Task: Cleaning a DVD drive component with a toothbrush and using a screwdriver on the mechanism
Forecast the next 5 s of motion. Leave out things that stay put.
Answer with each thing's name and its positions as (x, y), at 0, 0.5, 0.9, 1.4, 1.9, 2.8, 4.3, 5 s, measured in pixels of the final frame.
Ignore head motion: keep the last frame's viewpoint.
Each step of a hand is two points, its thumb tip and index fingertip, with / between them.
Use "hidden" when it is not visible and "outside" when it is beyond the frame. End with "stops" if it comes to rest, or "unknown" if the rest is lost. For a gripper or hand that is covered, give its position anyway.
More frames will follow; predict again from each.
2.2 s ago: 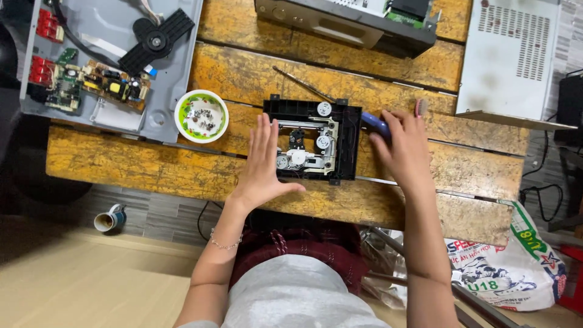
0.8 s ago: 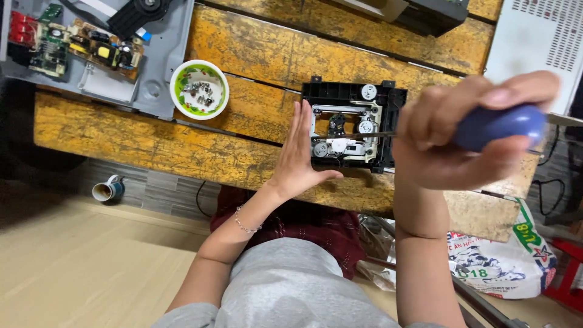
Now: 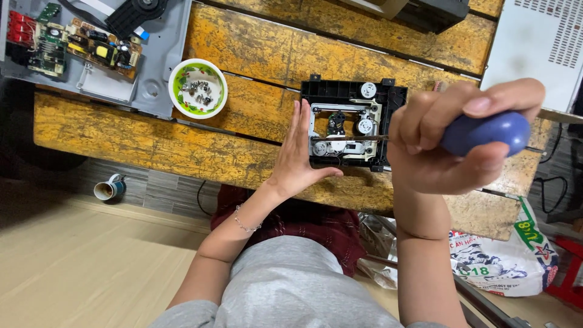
blue-handled screwdriver: (469, 134) (462, 135) (465, 148) (457, 153) (453, 193) (439, 184) (441, 210) (434, 201)
right hand: (497, 149)/(473, 120) (490, 150)/(469, 120) (486, 172)/(470, 134) (477, 188)/(462, 141) (485, 254)/(468, 181) (472, 238)/(459, 166) (475, 278)/(458, 202) (468, 263)/(441, 189)

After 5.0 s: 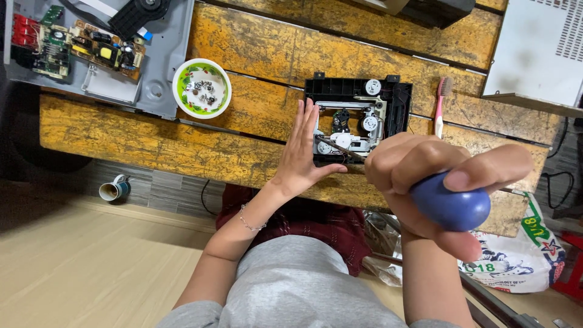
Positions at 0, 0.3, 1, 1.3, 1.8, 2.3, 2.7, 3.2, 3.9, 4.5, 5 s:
blue-handled screwdriver: (439, 199) (429, 196) (413, 200) (424, 207) (419, 181) (417, 183) (420, 205) (409, 213) (429, 213) (433, 207) (427, 179)
right hand: (475, 260)/(447, 186) (464, 267)/(451, 188) (466, 243)/(439, 180) (421, 189)/(405, 196) (480, 200)/(389, 175) (482, 196)/(389, 185) (431, 276)/(411, 194) (471, 216)/(378, 206) (515, 224)/(386, 220) (519, 192)/(394, 207) (505, 189)/(399, 177)

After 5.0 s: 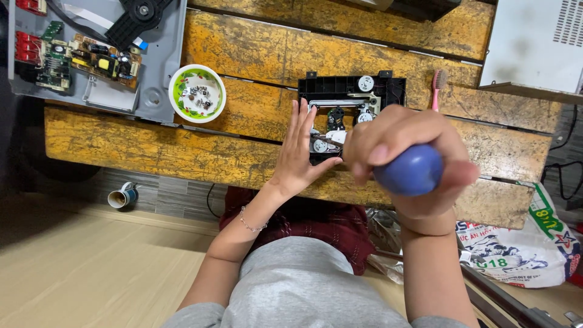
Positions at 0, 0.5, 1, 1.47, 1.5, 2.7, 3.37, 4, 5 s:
blue-handled screwdriver: (404, 169) (400, 173) (424, 195) (402, 169) (404, 168) (527, 163) (486, 134) (482, 129) (506, 151)
small metal screw: hidden hidden (308, 134) hidden hidden (317, 136) (244, 119) (208, 104) (209, 100)
left hand: (343, 160)/(312, 108) (340, 167)/(309, 110) (311, 142)/(310, 133) (313, 141)/(311, 133) (313, 141)/(312, 134) (313, 143)/(316, 136) (247, 122)/(239, 114) (210, 108)/(206, 103) (211, 105)/(210, 103)
right hand: (476, 176)/(378, 169) (456, 204)/(378, 156) (439, 250)/(429, 179) (443, 192)/(387, 147) (451, 183)/(398, 141) outside/(541, 159) (466, 159)/(464, 126) (458, 149)/(464, 127) (573, 167)/(478, 166)

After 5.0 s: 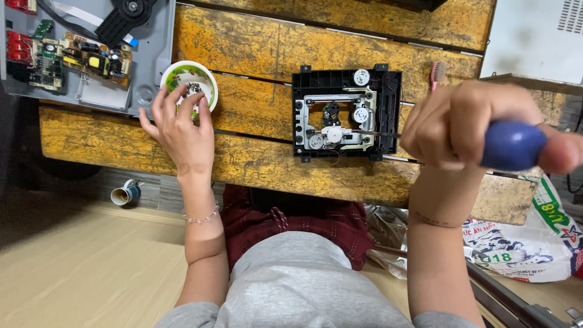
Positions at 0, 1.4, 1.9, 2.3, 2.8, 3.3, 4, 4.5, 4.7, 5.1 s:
blue-handled screwdriver: (499, 144) (510, 130) (491, 185) (545, 166) (483, 162) (526, 226) (557, 180) (516, 187) (533, 127) (533, 114)
left hand: (205, 100)/(204, 99) (358, 170)/(352, 123) (338, 150)/(351, 123) stops
right hand: (569, 160)/(471, 160) (519, 162)/(495, 142) (521, 221)/(467, 195) outside/(526, 200) (552, 177)/(450, 162) (547, 278)/(511, 244) outside/(534, 201) (566, 175)/(486, 218) outside/(512, 133) outside/(509, 110)

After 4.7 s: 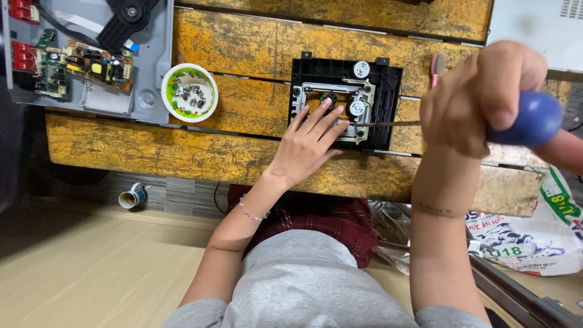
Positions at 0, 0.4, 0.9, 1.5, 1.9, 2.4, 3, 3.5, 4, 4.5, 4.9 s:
blue-handled screwdriver: (517, 120) (515, 108) (466, 126) (458, 101) (474, 101) (503, 87) (502, 98) (462, 123) (468, 128) (517, 105) outside
left hand: (339, 151)/(348, 120) (338, 152)/(348, 121) (338, 152)/(348, 121) (340, 151)/(347, 123) (341, 152)/(347, 125) (339, 153)/(347, 123) (338, 152)/(346, 123) (341, 152)/(346, 121) (348, 159)/(347, 120) (345, 146)/(344, 124) (344, 126)/(354, 125)
right hand: outside/(497, 127) (581, 73)/(491, 105) (550, 169)/(456, 121) (524, 104)/(466, 73) (516, 150)/(510, 68) outside/(511, 40) (579, 102)/(510, 81) (513, 129)/(439, 127) (524, 149)/(427, 136) (559, 160)/(476, 118) (581, 143)/(580, 134)

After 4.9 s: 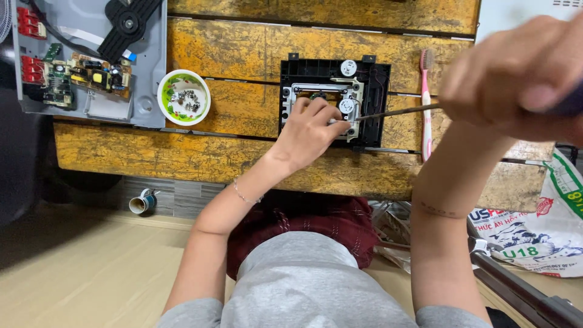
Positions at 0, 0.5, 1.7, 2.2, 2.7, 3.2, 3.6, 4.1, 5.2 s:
blue-handled screwdriver: (560, 102) (483, 122) (564, 146) (548, 138) (528, 100) (484, 95) (401, 97) (394, 120) (460, 104)
small metal screw: (347, 122) hidden hidden hidden (180, 104) (190, 101) (191, 98) hidden hidden
left hand: (338, 124)/(347, 122) (339, 115)/(342, 119) (337, 118)/(338, 126) (325, 120)/(335, 119) (184, 111)/(176, 105) (194, 107)/(188, 100) (195, 105)/(190, 96) (295, 162)/(261, 105) (320, 149)/(299, 109)
right hand: (544, 121)/(537, 111) (579, 173)/(579, 159) (567, 216)/(500, 167) (542, 206)/(486, 159) (552, 145)/(488, 109) (513, 127)/(463, 97) (426, 103)/(398, 89) (418, 132)/(395, 107) (496, 117)/(459, 90)

